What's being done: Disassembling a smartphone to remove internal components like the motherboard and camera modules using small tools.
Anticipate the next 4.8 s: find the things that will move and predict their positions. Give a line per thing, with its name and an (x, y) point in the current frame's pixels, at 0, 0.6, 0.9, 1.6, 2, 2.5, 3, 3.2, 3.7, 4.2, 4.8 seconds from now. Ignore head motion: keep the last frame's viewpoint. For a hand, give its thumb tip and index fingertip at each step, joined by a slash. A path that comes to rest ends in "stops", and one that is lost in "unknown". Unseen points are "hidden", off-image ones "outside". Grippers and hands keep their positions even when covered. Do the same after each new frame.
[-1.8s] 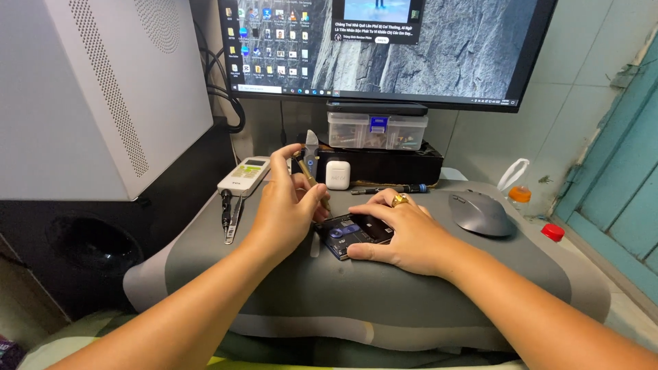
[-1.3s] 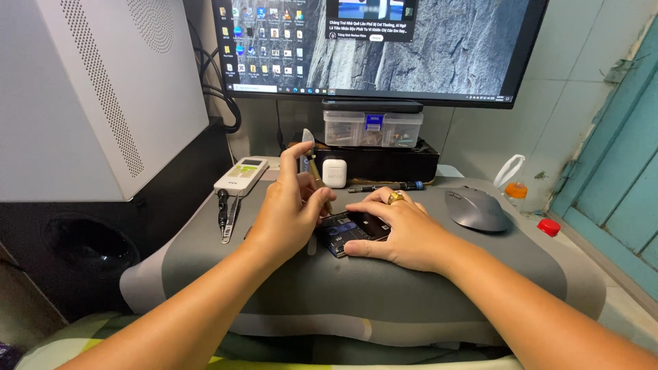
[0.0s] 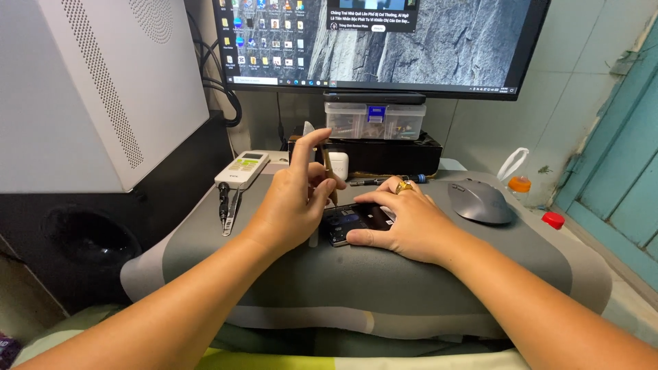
gold precision screwdriver: (329, 170) (334, 170) (332, 169) (332, 170) (330, 168) (272, 154) (285, 160) (301, 164) (297, 168) (308, 176) (325, 177)
left hand: (329, 182)/(326, 133) (333, 186)/(336, 132) (332, 189)/(333, 131) (335, 186)/(332, 133) (336, 186)/(330, 130) (284, 162)/(277, 155) (296, 161)/(287, 148) (318, 176)/(286, 131) (305, 174)/(282, 137) (318, 189)/(303, 141) (328, 194)/(328, 141)

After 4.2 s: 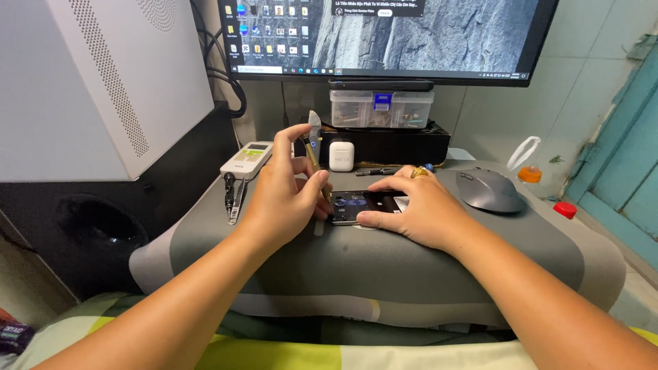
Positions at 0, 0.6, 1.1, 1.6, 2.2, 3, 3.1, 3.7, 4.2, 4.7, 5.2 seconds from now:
gold precision screwdriver: (315, 164) (332, 164) (335, 164) (331, 164) (273, 141) (219, 158) (220, 164) (254, 165) (299, 156) (294, 160) (291, 161)
black-handled screwdriver: (229, 191) (229, 191) (229, 191) (229, 191) (229, 191) (229, 191) (232, 192) (264, 184) hidden hidden hidden
left hand: (325, 177)/(309, 129) (335, 182)/(334, 128) (336, 177)/(340, 127) (333, 185)/(332, 125) (285, 155)/(280, 148) (226, 178)/(204, 174) (231, 186)/(213, 184) (260, 184)/(234, 186) (315, 162)/(309, 166) (304, 158)/(271, 134) (296, 161)/(268, 135)

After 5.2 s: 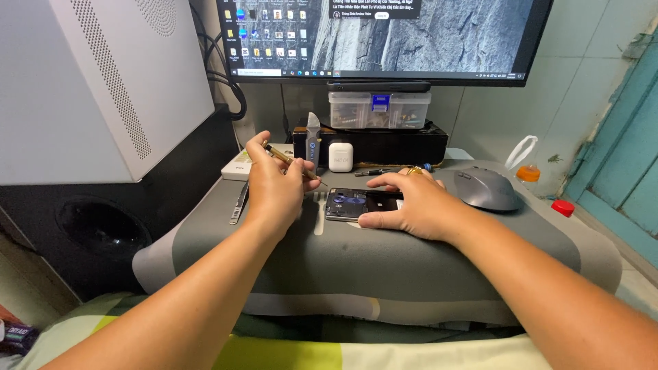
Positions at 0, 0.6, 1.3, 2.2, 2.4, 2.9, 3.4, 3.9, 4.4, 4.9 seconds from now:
smartphone body: (370, 205) (370, 204) (370, 210) (370, 210) (370, 210) (371, 210) (370, 210) (371, 211) (398, 218) (398, 183)
black phone back frame with camera cover: (363, 205) (363, 204) (363, 210) (363, 210) (363, 210) (363, 210) (363, 210) (364, 211) (386, 214) (400, 172)
gold precision screwdriver: (291, 162) (293, 157) (311, 159) (318, 160) (319, 155) (289, 140) (282, 141) (302, 151) (296, 150) (301, 147)
left hand: (295, 162)/(267, 136) (300, 156)/(267, 128) (317, 163)/(301, 119) (328, 169)/(324, 120) (324, 169)/(318, 117) (305, 160)/(296, 138) (297, 156)/(290, 146) (314, 166)/(286, 122) (307, 161)/(279, 117) (309, 159)/(285, 119)
right hand: (358, 224)/(372, 187) (358, 227)/(370, 190) (361, 231)/(371, 197) (362, 229)/(371, 196) (363, 229)/(371, 196) (363, 227)/(370, 195) (362, 227)/(370, 194) (361, 229)/(371, 194) (375, 214)/(389, 209) (409, 169)/(397, 166)

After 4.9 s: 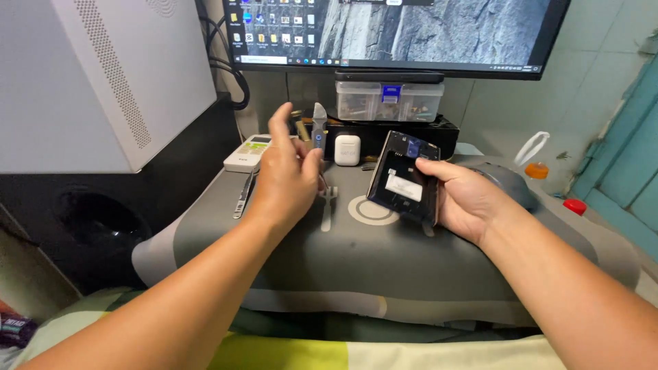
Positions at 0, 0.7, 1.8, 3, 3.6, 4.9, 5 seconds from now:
smartphone body: (405, 179) (424, 188) (438, 194) (429, 192) (429, 193) (423, 213) (424, 211)
black phone back frame with camera cover: (408, 168) (424, 175) (430, 169) (427, 177) (426, 178) (416, 201) (417, 200)
gold precision screwdriver: (306, 140) hidden hidden (350, 195) (350, 195) (370, 130) (376, 133)
left hand: (314, 153)/(289, 110) (394, 208)/(397, 185) (453, 205)/(420, 195) (450, 254)/(428, 232) (448, 255)/(426, 233) (381, 146)/(355, 88) (383, 148)/(365, 95)
right hand: (417, 165)/(405, 161) (457, 139)/(412, 154) (446, 134)/(399, 143) (453, 137)/(411, 132) (454, 136)/(408, 130) (401, 176)/(385, 168) (402, 178)/(386, 169)

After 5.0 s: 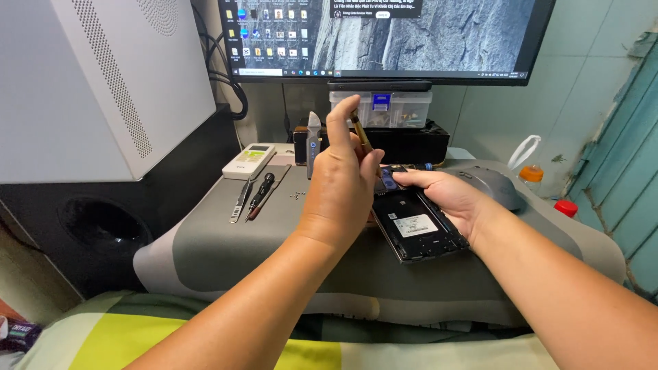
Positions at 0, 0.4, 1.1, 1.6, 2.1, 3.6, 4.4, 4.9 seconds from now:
smartphone body: (414, 215) (413, 218) (400, 219) (402, 225) (405, 225) (407, 209) stops
black phone back frame with camera cover: (407, 203) (406, 205) (393, 206) (395, 211) (399, 213) (403, 197) stops
gold precision screwdriver: (363, 140) (368, 144) (323, 151) (351, 155) (370, 164) (360, 135) (383, 139) (390, 138)
left hand: (370, 154)/(351, 104) (376, 159)/(359, 107) (331, 146)/(323, 145) (362, 151)/(346, 147) (376, 176)/(376, 174) (375, 146)/(336, 102) (382, 157)/(383, 105) (396, 153)/(397, 104)
right hand: (392, 183)/(378, 175) (391, 180)/(378, 172) (381, 182)/(366, 166) (374, 177)/(372, 180) (381, 178)/(376, 179) (414, 154)/(379, 166) (409, 164)/(379, 178) (402, 170)/(377, 182)

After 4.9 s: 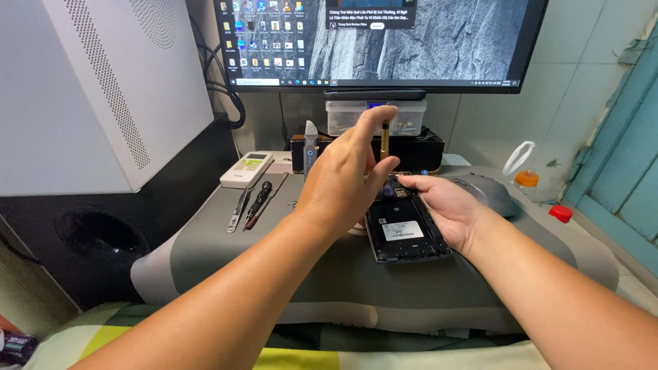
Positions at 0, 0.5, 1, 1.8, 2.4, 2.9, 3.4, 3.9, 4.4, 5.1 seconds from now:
smartphone body: (404, 219) (402, 218) (399, 218) (412, 210) (418, 207) (420, 219) (417, 212) (422, 221) (420, 216) (423, 214)
black phone back frame with camera cover: (400, 208) (398, 206) (394, 205) (406, 198) (412, 193) (403, 166) (374, 170) (377, 196) (387, 197) (391, 189)
gold precision screwdriver: (385, 147) (375, 146) (298, 138) (333, 185) (339, 196) (339, 196) (339, 196) (339, 196) hidden hidden
left hand: (390, 162)/(390, 114) (382, 163)/(376, 111) (312, 152)/(302, 140) (330, 200)/(317, 198) (431, 254)/(422, 232) (437, 150)/(403, 170) (399, 196)/(374, 200) (405, 271)/(385, 253) (413, 243)/(376, 207) (401, 222)/(371, 202)
right hand: (397, 177)/(373, 189) (398, 178)/(376, 189) (391, 178)/(367, 175) (412, 166)/(379, 165) (429, 158)/(388, 164) (445, 156)/(408, 167) (423, 151)/(377, 172) (404, 160)/(381, 183) (395, 177)/(383, 181) (427, 142)/(376, 166)

